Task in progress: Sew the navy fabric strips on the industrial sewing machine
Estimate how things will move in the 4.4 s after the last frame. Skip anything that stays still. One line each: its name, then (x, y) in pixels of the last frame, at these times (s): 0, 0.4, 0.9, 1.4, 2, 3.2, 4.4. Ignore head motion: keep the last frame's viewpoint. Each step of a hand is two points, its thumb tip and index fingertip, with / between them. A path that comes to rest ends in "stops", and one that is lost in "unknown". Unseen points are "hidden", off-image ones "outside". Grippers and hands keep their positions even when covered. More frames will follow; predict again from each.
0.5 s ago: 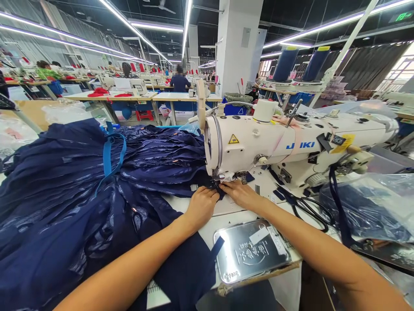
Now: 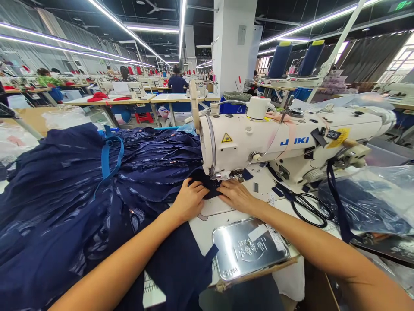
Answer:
navy fabric piece: (210, 186) (212, 186) (212, 187) (211, 184) (209, 183) (203, 177) (201, 176)
left hand: (204, 198)/(210, 195) (208, 200)/(218, 195) (205, 202)/(217, 196) (202, 205)/(215, 196) (201, 199)/(214, 193) (203, 188)/(208, 182) (205, 185)/(208, 181)

